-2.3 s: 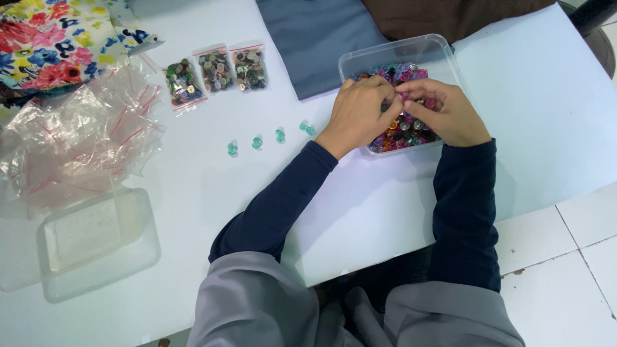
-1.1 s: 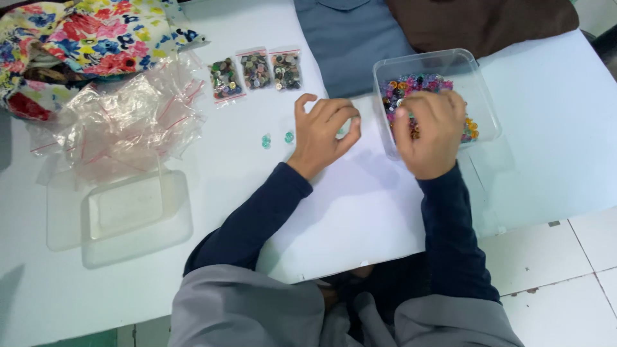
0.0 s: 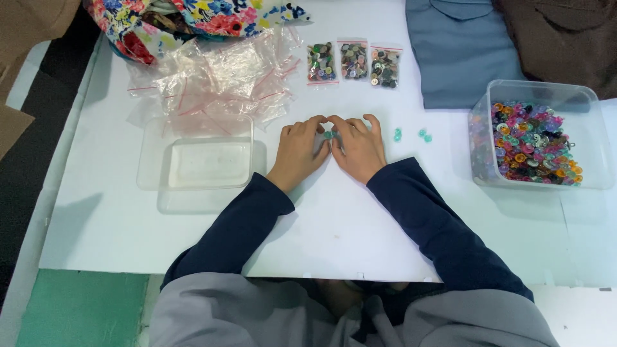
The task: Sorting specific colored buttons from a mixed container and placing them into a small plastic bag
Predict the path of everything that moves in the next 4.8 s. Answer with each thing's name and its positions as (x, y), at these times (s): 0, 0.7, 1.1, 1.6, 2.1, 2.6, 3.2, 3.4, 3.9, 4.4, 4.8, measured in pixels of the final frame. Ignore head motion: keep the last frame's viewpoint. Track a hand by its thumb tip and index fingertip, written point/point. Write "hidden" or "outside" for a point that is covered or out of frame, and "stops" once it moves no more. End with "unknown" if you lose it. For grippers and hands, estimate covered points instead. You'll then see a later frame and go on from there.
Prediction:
small clear zip bag: hidden hidden hidden hidden (284, 107) (331, 133) (325, 167) (327, 159) (327, 145) (347, 137) (352, 131)
left hand: (325, 144)/(325, 122) (278, 130)/(269, 111) (283, 131)/(272, 113) (276, 125)/(273, 110) (278, 111)/(282, 97) (319, 130)/(315, 124) (330, 134)/(335, 135) (335, 138)/(333, 138) (333, 142)/(329, 134) (335, 157)/(339, 150) (335, 156)/(336, 150)
right hand: (335, 138)/(329, 119) (274, 127)/(261, 105) (283, 126)/(273, 106) (287, 130)/(276, 109) (301, 120)/(287, 97) (346, 134)/(346, 131) (340, 137)/(344, 137) (344, 135)/(345, 132) (331, 146)/(332, 146) (369, 120)/(364, 128) (379, 113)/(374, 122)

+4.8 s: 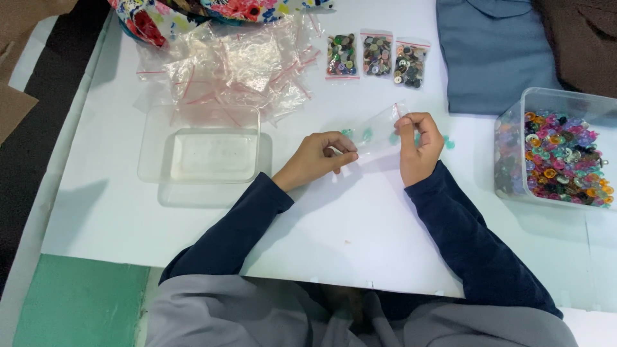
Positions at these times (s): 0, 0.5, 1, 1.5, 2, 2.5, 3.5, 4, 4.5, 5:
small clear zip bag: (374, 132) (372, 131) (373, 130) (375, 128) (374, 124) (343, 166) (343, 165) (344, 155) (319, 131) (331, 143)
small bunch of teal buttons: (347, 133) (347, 133) (347, 133) (347, 133) (347, 133) (347, 133) (347, 133) (347, 133) (363, 130) (382, 127)
left hand: (354, 158)/(355, 151) (351, 149)/(348, 140) (348, 140)/(347, 140) (346, 133)/(346, 136) (344, 136)/(344, 137) (348, 133)/(372, 155) (356, 138)/(367, 144) (353, 135)/(364, 138) (317, 98)/(323, 93) (327, 112)/(352, 114)
right hand: (406, 116)/(399, 125) (401, 120)/(394, 128) (405, 118)/(398, 127) (409, 116)/(400, 125) (409, 117)/(400, 125) (363, 150)/(359, 155) (362, 145)/(361, 149) (363, 144)/(361, 146) (346, 143)/(335, 122) (380, 130)/(380, 120)

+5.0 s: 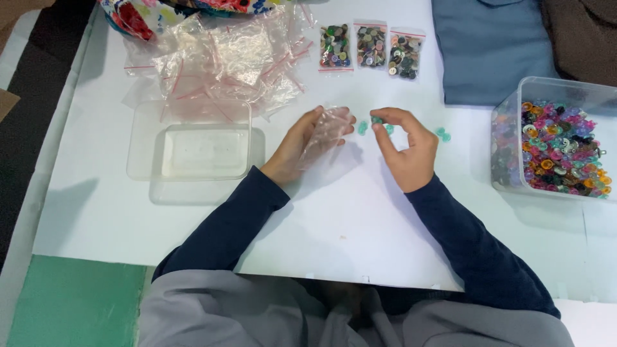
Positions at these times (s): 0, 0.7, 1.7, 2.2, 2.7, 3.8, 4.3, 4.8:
small clear zip bag: (325, 138) (338, 152) (342, 159) (341, 158) (331, 142) (371, 149) (375, 152) (372, 154)
small bunch of teal buttons: (377, 120) (333, 173) (336, 179) hidden hidden hidden hidden hidden
left hand: (320, 106)/(346, 108) (337, 120)/(363, 127) (343, 133)/(369, 137) (342, 130)/(367, 136) (316, 114)/(344, 109) (370, 119)/(401, 121) (371, 126)/(402, 123) (367, 128)/(399, 126)
right hand: (375, 124)/(374, 113) (373, 128)/(361, 129) (373, 131)/(370, 118) (373, 131)/(369, 127) (386, 145)/(379, 140) (431, 120)/(424, 111) (407, 142)/(405, 134) (418, 131)/(414, 125)

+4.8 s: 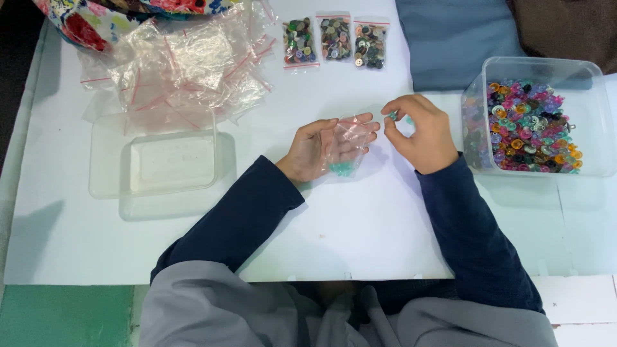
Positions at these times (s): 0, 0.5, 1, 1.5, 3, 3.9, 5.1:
small clear zip bag: (343, 147) (346, 152) (341, 148) (343, 148) (372, 111) (362, 131) (373, 115)
small bunch of teal buttons: (393, 115) (363, 125) hidden hidden hidden hidden hidden
small bunch of teal buttons: (410, 120) (403, 117) (397, 114) (390, 110) hidden hidden hidden
left hand: (335, 121)/(369, 116) (342, 120)/(370, 126) (334, 117)/(368, 115) (336, 119)/(369, 117) (359, 138)/(355, 133) (352, 141)/(346, 134) (359, 141)/(357, 127)
right hand: (388, 120)/(384, 114) (367, 127)/(364, 118) (412, 118)/(409, 104) (391, 115)/(388, 102) (366, 127)/(369, 121) (359, 138)/(361, 130) (365, 144)/(364, 127)

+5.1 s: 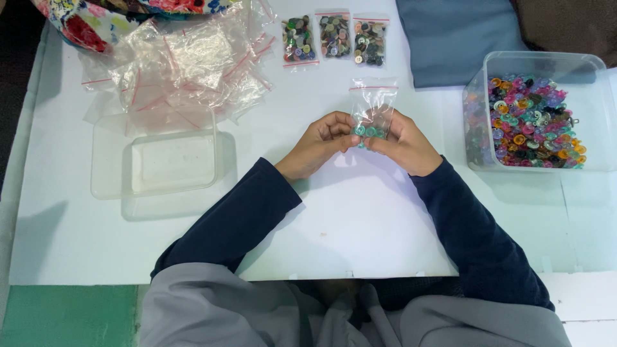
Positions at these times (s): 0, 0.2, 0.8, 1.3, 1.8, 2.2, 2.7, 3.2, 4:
left hand: (358, 139)/(356, 125) (352, 132)/(352, 120) (362, 146)/(359, 130) (366, 145)/(359, 133) (360, 137)/(357, 137) (361, 140)/(361, 138) (358, 144)/(355, 128) (361, 140)/(363, 126) (360, 139)/(360, 123)
right hand: (364, 142)/(362, 125) (369, 129)/(365, 115) (369, 135)/(367, 116) (369, 137)/(362, 120) (372, 132)/(369, 119) (370, 135)/(366, 119) (368, 142)/(366, 119) (373, 137)/(368, 118) (368, 134)/(367, 117)

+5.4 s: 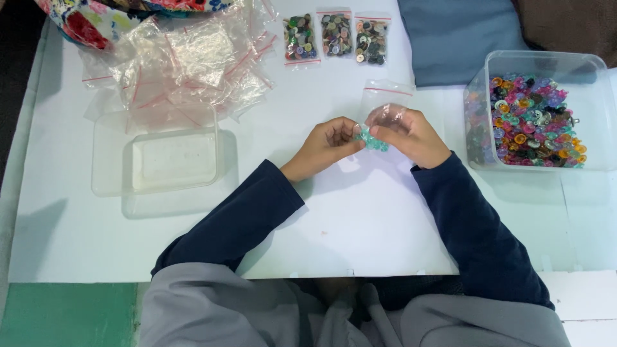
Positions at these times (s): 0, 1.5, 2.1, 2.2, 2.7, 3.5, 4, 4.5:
small clear zip bag: (381, 116) (372, 119) (366, 112) (365, 114) (362, 119) (370, 118) stops
left hand: (363, 145)/(362, 136) (367, 145)/(366, 133) (362, 140)/(361, 128) (364, 140)/(364, 128) (372, 149)/(363, 139) (362, 135)/(362, 136) stops

